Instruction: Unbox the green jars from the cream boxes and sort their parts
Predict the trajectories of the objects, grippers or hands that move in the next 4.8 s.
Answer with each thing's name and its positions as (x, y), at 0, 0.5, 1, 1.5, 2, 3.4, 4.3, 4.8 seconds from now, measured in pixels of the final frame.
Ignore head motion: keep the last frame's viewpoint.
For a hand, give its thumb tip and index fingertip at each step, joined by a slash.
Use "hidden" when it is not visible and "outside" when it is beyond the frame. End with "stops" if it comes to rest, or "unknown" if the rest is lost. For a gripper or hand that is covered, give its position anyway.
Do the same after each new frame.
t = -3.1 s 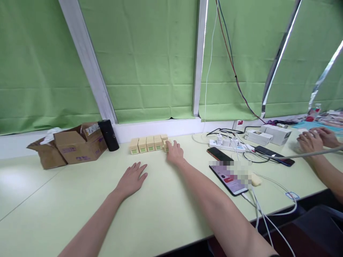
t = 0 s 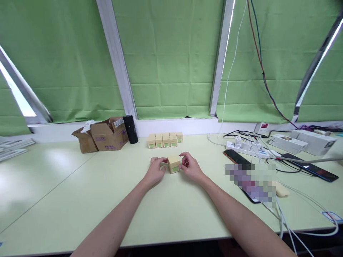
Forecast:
small cream carton with green label: (174, 164) (174, 165) (173, 163) (174, 163) (171, 157) (174, 160) stops
left hand: (164, 167)/(169, 161) (161, 167)/(166, 162) (168, 171)/(167, 156) (172, 167)/(169, 158) (171, 162)/(168, 152) (170, 164)/(173, 158) (171, 166)/(174, 158) (168, 166)/(170, 158)
right hand: (180, 166)/(180, 157) (184, 162)/(181, 156) (187, 161)/(184, 156) (185, 160)/(183, 155) (177, 161)/(179, 151) (178, 165)/(176, 151) (177, 164)/(177, 152) (182, 163)/(180, 150)

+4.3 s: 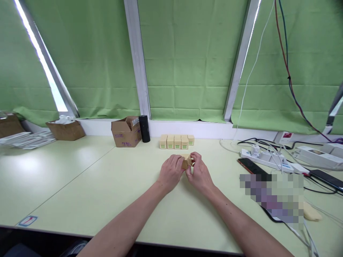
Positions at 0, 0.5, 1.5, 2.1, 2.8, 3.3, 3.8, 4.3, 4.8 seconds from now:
green jar lid: hidden hidden hidden hidden (183, 162) (183, 162) (187, 164) (189, 163) (196, 160)
left hand: (183, 167)/(186, 160) (180, 167)/(182, 159) (180, 169)/(185, 158) (181, 169)/(182, 153) (180, 168)/(181, 153) (180, 169)/(181, 153) (183, 171)/(187, 155) (183, 170)/(186, 155) (180, 167)/(182, 153)
right hand: (189, 167)/(190, 154) (194, 166)/(193, 153) (194, 164)/(185, 159) (197, 163)/(192, 157) (195, 163)/(189, 159) (191, 165)/(187, 160) (190, 163)/(189, 166) (193, 161)/(192, 163) (199, 153)/(200, 157)

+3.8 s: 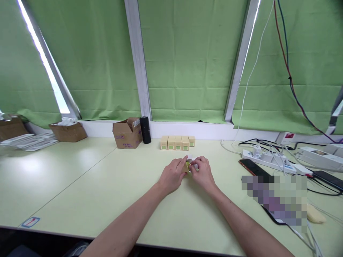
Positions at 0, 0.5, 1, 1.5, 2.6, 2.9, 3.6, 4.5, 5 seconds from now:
small cream carton with green label: (186, 164) (186, 165) (185, 162) (178, 157) (179, 157) (182, 159) (187, 156) stops
green jar lid: (188, 166) (190, 164) (197, 161) (202, 159) stops
left hand: (185, 173)/(188, 156) (184, 171)/(187, 156) (181, 168)/(183, 154) (177, 160)/(173, 151) (174, 156)/(179, 153) (177, 157)/(178, 151) (184, 166)/(184, 154) stops
right hand: (191, 164)/(190, 167) (194, 162)/(194, 164) (200, 154)/(201, 158) (205, 156)/(204, 158) (186, 162)/(184, 158) (186, 163)/(184, 161) (189, 160)/(189, 159) (186, 162)/(188, 159) (190, 160)/(189, 159)

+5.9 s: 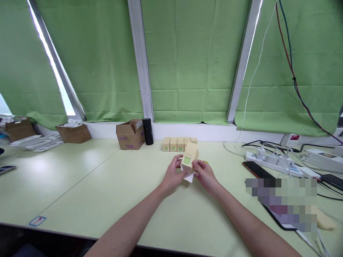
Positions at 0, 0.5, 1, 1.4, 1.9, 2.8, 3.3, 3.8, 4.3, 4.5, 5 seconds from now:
small cream carton with green label: (189, 159) (190, 160) (191, 161) (188, 155) (189, 160) (152, 158) (149, 158) stops
left hand: (191, 170)/(185, 157) (186, 163)/(188, 163) (187, 165)/(188, 165) (180, 160)/(179, 158) (179, 163)/(180, 162) (149, 156)/(146, 157) (146, 156)/(143, 158) (144, 155)/(141, 158) (149, 152)/(147, 146) (164, 156)/(167, 151) (179, 174)/(183, 175)
right hand: (193, 161)/(190, 161) (192, 161)/(191, 161) (192, 163)/(191, 161) (188, 169)/(191, 163) (187, 172)/(190, 167) (188, 173)/(189, 168) (188, 174)/(189, 169) (202, 161)/(202, 158) (204, 170)/(206, 159) (205, 171)/(206, 160) (203, 170)/(205, 162)

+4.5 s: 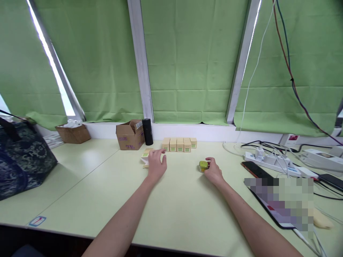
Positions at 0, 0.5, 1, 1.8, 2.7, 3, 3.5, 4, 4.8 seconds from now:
green jar lid: (203, 164) (202, 164) (196, 159) (190, 163) (186, 167) (184, 165) (175, 157) (175, 159) (177, 165)
clear outer jar: (203, 169) (202, 169) (197, 164) (195, 164) (190, 167) (189, 165) (201, 157) (208, 160) hidden
left hand: (164, 156)/(167, 151) (179, 174)/(183, 175) (179, 173)/(184, 172) (181, 165)/(184, 161) (182, 164)/(182, 165) (181, 161)/(181, 164) (174, 154)/(171, 157) (175, 156)/(171, 160) (177, 164)/(175, 165)
right hand: (205, 171)/(206, 160) (202, 170)/(204, 163) (202, 158)/(196, 161) (191, 167)/(196, 154) (187, 172)/(189, 158) (187, 171)/(190, 158) (203, 161)/(201, 156) (212, 164)/(209, 162) (196, 166)/(189, 158)

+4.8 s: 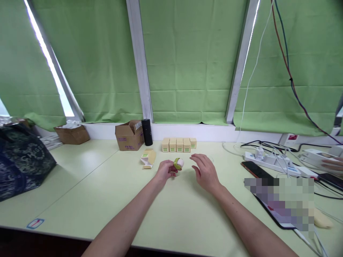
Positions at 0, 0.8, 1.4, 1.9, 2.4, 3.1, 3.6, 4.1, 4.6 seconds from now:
green jar lid: (177, 165) (182, 167) (191, 161) (185, 163) (183, 164) stops
pinkish-white inner cup: (181, 163) (186, 166) (188, 166) (190, 165) (187, 166) (187, 168) (186, 167) (187, 165) (189, 166)
left hand: (176, 164)/(175, 165) (180, 162)/(180, 167) (177, 160)/(176, 164) (181, 162)/(181, 159) (184, 166)/(184, 158) (186, 167)/(190, 164) (186, 166)/(191, 164) (185, 164)/(189, 163) (188, 170)/(188, 164)
right hand: (195, 166)/(188, 158) (189, 170)/(184, 164) (194, 161)/(193, 161) (190, 167)/(189, 162) (190, 168)/(186, 162) (189, 170)/(184, 162) (190, 170)/(184, 163) (189, 168)/(185, 163) (189, 168)/(186, 164)

